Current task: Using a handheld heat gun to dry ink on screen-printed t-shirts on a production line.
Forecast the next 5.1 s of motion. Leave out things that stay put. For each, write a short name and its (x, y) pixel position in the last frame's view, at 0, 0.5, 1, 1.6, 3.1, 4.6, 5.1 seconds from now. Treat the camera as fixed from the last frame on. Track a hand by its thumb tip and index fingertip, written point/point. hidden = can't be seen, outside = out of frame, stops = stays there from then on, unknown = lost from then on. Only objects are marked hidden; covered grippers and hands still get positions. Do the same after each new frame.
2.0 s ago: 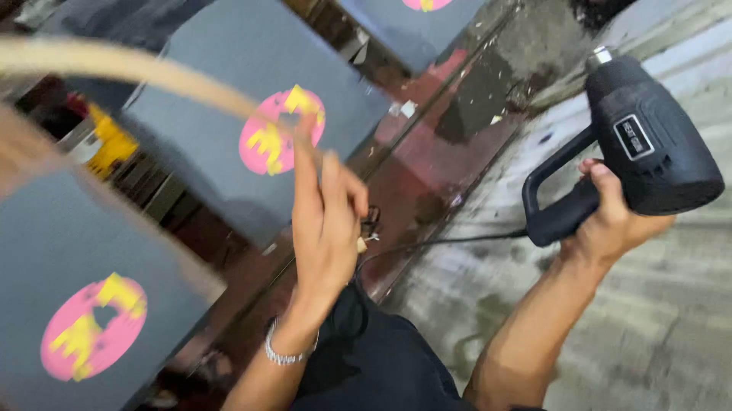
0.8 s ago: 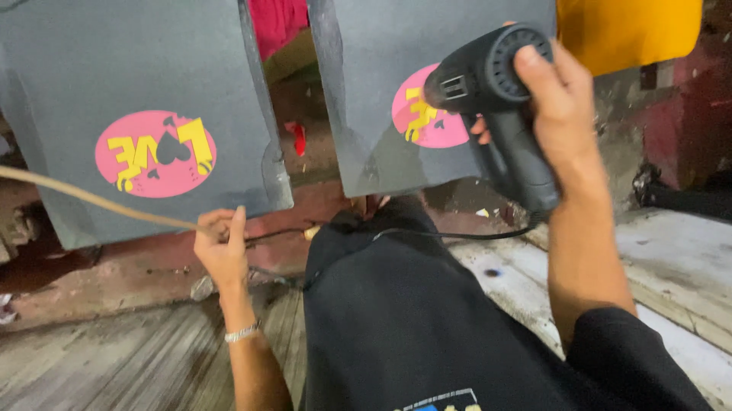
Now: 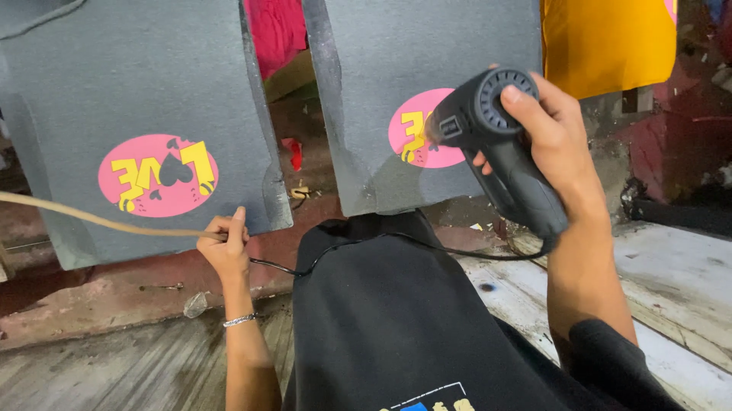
black heat gun: (494, 128) (479, 113) (494, 122) (493, 128) (487, 106) (561, 119) (570, 102)
beige extension cord: (101, 221) (102, 208) (99, 214) (105, 211) (111, 212) (125, 215) (127, 214)
left hand: (240, 211)/(244, 239) (241, 208)/(241, 231) (240, 208)/(243, 233) (238, 207)/(242, 231) (234, 204)/(237, 230) stops
right hand: (502, 91)/(487, 93) (492, 78)/(475, 73) (505, 86)/(489, 93) (509, 95)/(489, 83) (503, 69)/(495, 89) (591, 82)/(572, 102) (605, 64)/(586, 89)

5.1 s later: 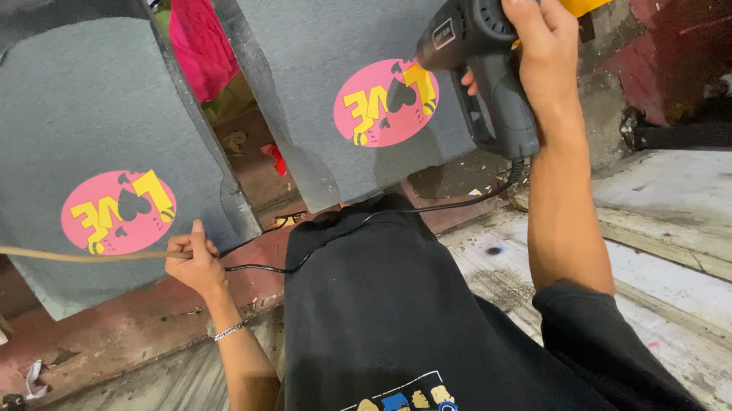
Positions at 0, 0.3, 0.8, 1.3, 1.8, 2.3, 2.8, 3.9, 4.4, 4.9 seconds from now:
black heat gun: (483, 48) (476, 64) (498, 66) (511, 83) (512, 91) (502, 45) (494, 68) outside outside outside
beige extension cord: (85, 258) (86, 258) (87, 259) (90, 257) (98, 255) (100, 261) outside outside outside outside
left hand: (195, 225)/(200, 249) (195, 226)/(200, 250) (195, 226)/(197, 251) (195, 224)/(198, 249) (195, 224)/(198, 248) (193, 227)/(199, 248) (161, 319)/(177, 339) outside outside outside
right hand: outside/(498, 30) (496, 14)/(490, 39) (525, 15)/(521, 46) (536, 41)/(524, 58) (532, 54)/(517, 68) outside/(510, 26) (557, 20)/(548, 12) outside outside outside

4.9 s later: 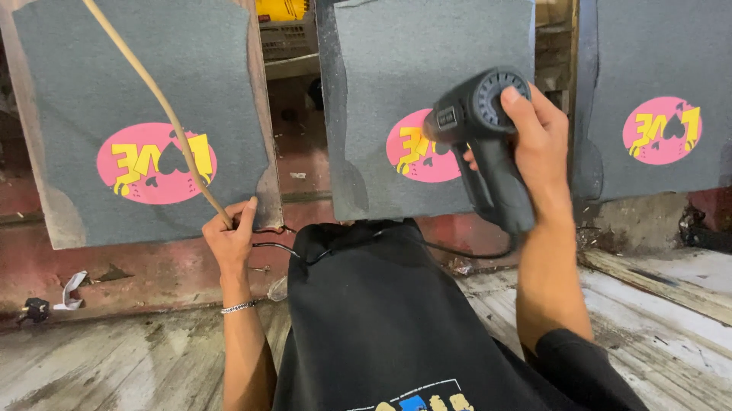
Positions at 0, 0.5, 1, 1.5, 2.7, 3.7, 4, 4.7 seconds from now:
black heat gun: (485, 126) (478, 151) (463, 176) (455, 157) (513, 159) (564, 138) (568, 145) (558, 188)
beige extension cord: (164, 103) (157, 107) (163, 113) (165, 115) (157, 122) (160, 130) (163, 135) (165, 139)
right hand: (513, 101)/(502, 113) (495, 112)/(484, 134) (475, 147)/(459, 121) (470, 127)/(456, 109) (537, 130)/(515, 117) (597, 103)/(588, 128) (604, 120)/(586, 133) (587, 164)/(567, 145)

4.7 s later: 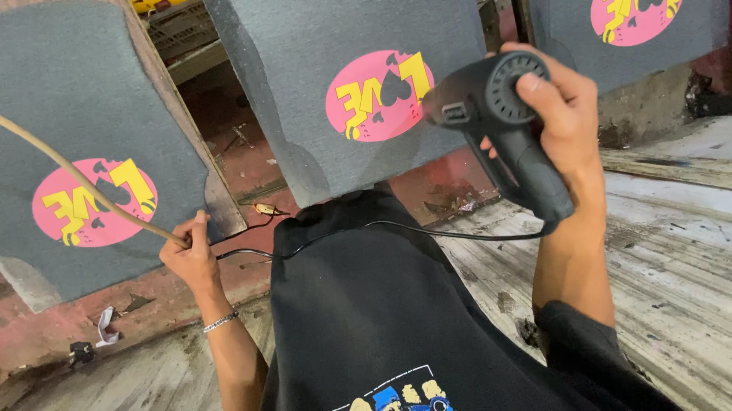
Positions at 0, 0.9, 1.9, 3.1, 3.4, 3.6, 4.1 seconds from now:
black heat gun: (496, 114) (488, 48) outside outside outside outside outside
beige extension cord: (80, 178) (68, 192) outside outside outside outside outside
left hand: (200, 215)/(210, 222) (193, 230)/(205, 255) outside outside stops
right hand: (518, 78)/(498, 59) outside/(527, 29) outside outside outside outside outside

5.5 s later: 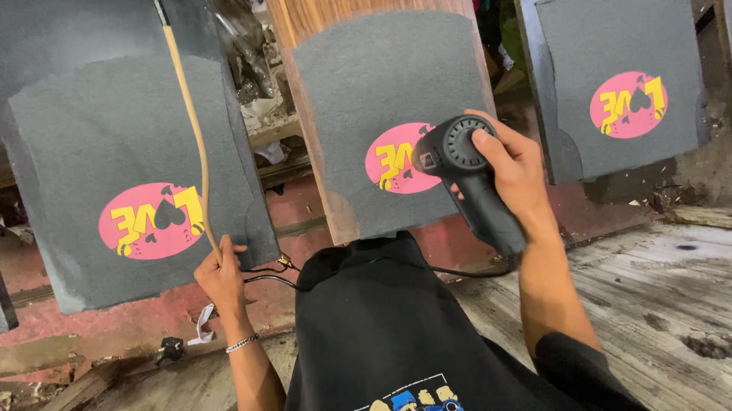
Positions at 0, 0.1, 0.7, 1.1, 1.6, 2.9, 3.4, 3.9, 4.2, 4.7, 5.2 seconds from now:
black heat gun: (460, 162) (448, 181) (425, 172) (457, 152) (492, 125) (510, 154) (507, 186) (512, 185) (513, 132) (524, 109) (371, 171)
beige extension cord: (193, 121) (195, 122) (184, 115) (186, 122) (188, 125) (189, 126) (188, 126) (180, 115) (177, 111) (173, 157) (87, 199)
left hand: (228, 238)/(242, 269) (228, 239)/(243, 266) (222, 240)/(237, 268) (222, 240)/(236, 271) (223, 241)/(231, 274) (222, 240)/(233, 273) (224, 239)/(241, 267) (220, 239)/(235, 270) (217, 241)/(230, 274) (205, 245)/(226, 264) (90, 310)/(96, 353)
right hand: (441, 158)/(426, 139) (438, 162)/(423, 142) (444, 134)/(427, 120) (475, 120)/(456, 108) (514, 92)/(496, 110) (536, 122)/(513, 123) (524, 160)/(509, 139) (538, 156)/(516, 146) (541, 103)/(524, 103) (564, 75)/(536, 96) (401, 130)/(386, 121)

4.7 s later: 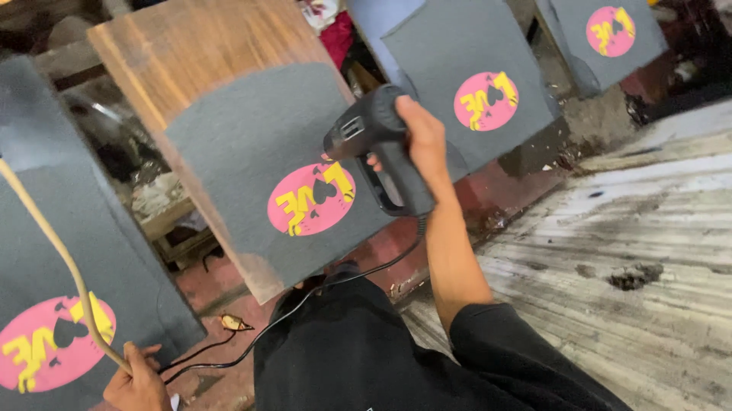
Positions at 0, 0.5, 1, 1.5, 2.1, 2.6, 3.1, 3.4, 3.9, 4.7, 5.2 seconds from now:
black heat gun: (380, 132) (266, 222) outside outside outside outside outside outside outside outside outside
beige extension cord: (69, 263) outside outside outside outside outside outside outside outside outside outside
left hand: (130, 343)/(161, 354) outside outside outside outside outside outside outside outside outside outside
right hand: (398, 99)/(387, 119) (275, 181)/(265, 174) outside outside outside outside outside outside outside outside outside

